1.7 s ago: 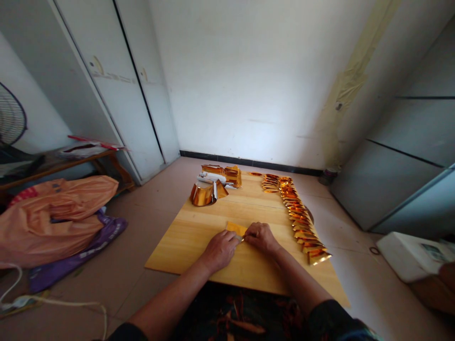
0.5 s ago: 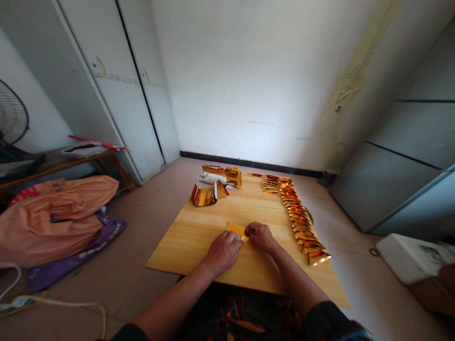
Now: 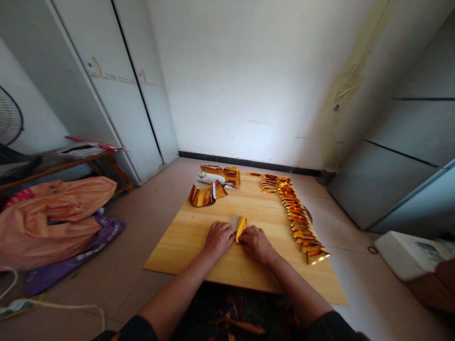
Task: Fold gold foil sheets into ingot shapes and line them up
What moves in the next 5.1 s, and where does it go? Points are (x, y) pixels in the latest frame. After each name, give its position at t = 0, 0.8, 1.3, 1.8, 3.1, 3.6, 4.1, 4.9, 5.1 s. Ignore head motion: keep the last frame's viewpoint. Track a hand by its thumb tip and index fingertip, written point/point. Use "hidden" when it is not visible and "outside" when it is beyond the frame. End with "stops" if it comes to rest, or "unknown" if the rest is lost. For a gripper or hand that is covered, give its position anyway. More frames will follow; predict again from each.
left hand: (234, 234)/(233, 236) (233, 241)/(238, 241) (234, 246)/(237, 244) (234, 240)/(236, 243) (228, 243)/(237, 240) (229, 243)/(234, 244) (229, 243)/(234, 245) (227, 231)/(228, 235) (232, 234)/(232, 239)
right hand: (243, 243)/(239, 244) (242, 243)/(235, 239) (242, 243)/(239, 241) (241, 246)/(239, 239) (238, 232)/(240, 233) (240, 233)/(241, 234) (240, 236)/(238, 233) (240, 240)/(241, 241) (239, 244)/(239, 242)

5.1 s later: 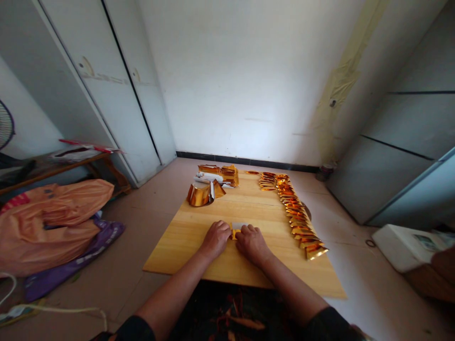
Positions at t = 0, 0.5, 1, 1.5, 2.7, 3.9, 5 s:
left hand: (231, 232)/(231, 238) (233, 239)/(232, 240) (233, 240)/(231, 238) (234, 237)/(232, 239) (232, 246)/(234, 241) (236, 244)/(237, 241) (222, 234)/(228, 240)
right hand: (238, 242)/(238, 240) (243, 238)/(242, 239) (239, 245)/(241, 242) (241, 243)/(240, 236) (244, 232)/(241, 232) (247, 232)/(241, 229) (239, 248)/(234, 242)

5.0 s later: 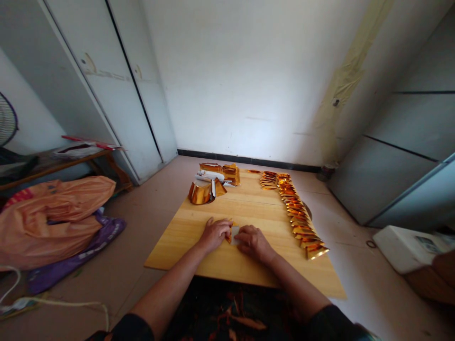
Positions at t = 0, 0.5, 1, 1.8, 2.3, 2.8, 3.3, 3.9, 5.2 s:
gold foil sheet: (232, 234) (233, 234) (233, 234) (232, 234) (232, 234) (236, 231) (235, 229) (235, 227) (236, 223)
left hand: (222, 233)/(229, 238) (228, 238)/(229, 238) (228, 239)/(229, 238) (228, 241)/(229, 238) (228, 241)/(232, 239) (232, 238)/(235, 237) (232, 236)/(235, 229) (223, 236)/(233, 230) (229, 219)/(233, 210)
right hand: (239, 247)/(234, 240) (238, 240)/(236, 241) (238, 237)/(232, 240) (237, 235)/(234, 237) (237, 236)/(235, 236) (250, 227)/(243, 226) (237, 241)/(233, 240) (241, 235)/(241, 239) (246, 225)/(242, 225)

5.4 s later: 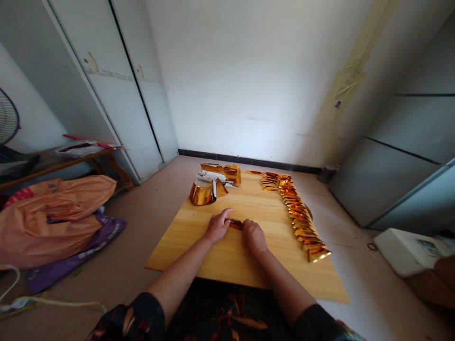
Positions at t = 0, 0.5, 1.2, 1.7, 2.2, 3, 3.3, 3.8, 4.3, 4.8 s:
left hand: (227, 221)/(233, 210) (226, 220)/(232, 210) (228, 222)/(234, 223) (225, 227)/(230, 227) (228, 232)/(232, 233) (229, 226)/(230, 226) (229, 225)/(232, 222) stops
right hand: (247, 226)/(244, 228) (248, 225)/(246, 225) (248, 225)/(245, 225) (247, 230)/(243, 231) (246, 232)/(244, 235) (247, 226)/(246, 225) (245, 225)/(247, 225) (246, 228)/(246, 229) (243, 226)/(247, 225) (235, 229)/(245, 223)

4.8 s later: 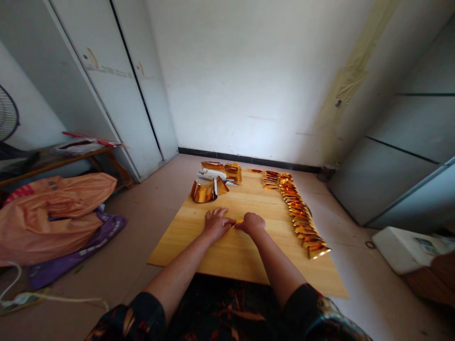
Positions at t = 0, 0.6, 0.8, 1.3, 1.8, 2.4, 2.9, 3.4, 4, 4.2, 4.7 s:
right hand: (236, 226)/(245, 221) (250, 229)/(249, 228) (251, 228)/(249, 230) (251, 224)/(252, 225) (231, 224)/(241, 208) (246, 226)/(242, 218) (240, 225)/(239, 225) (241, 225)/(239, 224) (242, 224)/(240, 223) (244, 224)/(240, 222) (239, 223)/(240, 225)

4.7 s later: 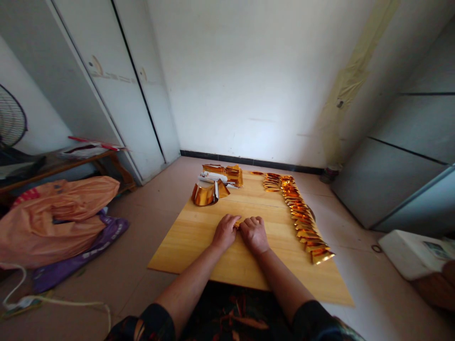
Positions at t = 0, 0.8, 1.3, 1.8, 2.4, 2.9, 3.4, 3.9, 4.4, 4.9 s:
gold foil sheet: (238, 224) (239, 225) (241, 225) (242, 225) (248, 223) (252, 217) (257, 213) (276, 194) stops
left hand: (232, 228)/(241, 217) (233, 228)/(240, 219) (237, 227)/(240, 222) (240, 226)/(240, 221) (239, 223)/(242, 216) (243, 218)/(245, 221) (250, 216)/(251, 218) stops
right hand: (241, 226)/(241, 228) (243, 227)/(243, 229) (248, 225)/(248, 230) (248, 225)/(248, 228) (257, 221)/(257, 225) (262, 218)/(261, 221) (263, 215)/(262, 218) (277, 197)/(276, 199) (276, 194)/(275, 196) (276, 192)/(275, 194)

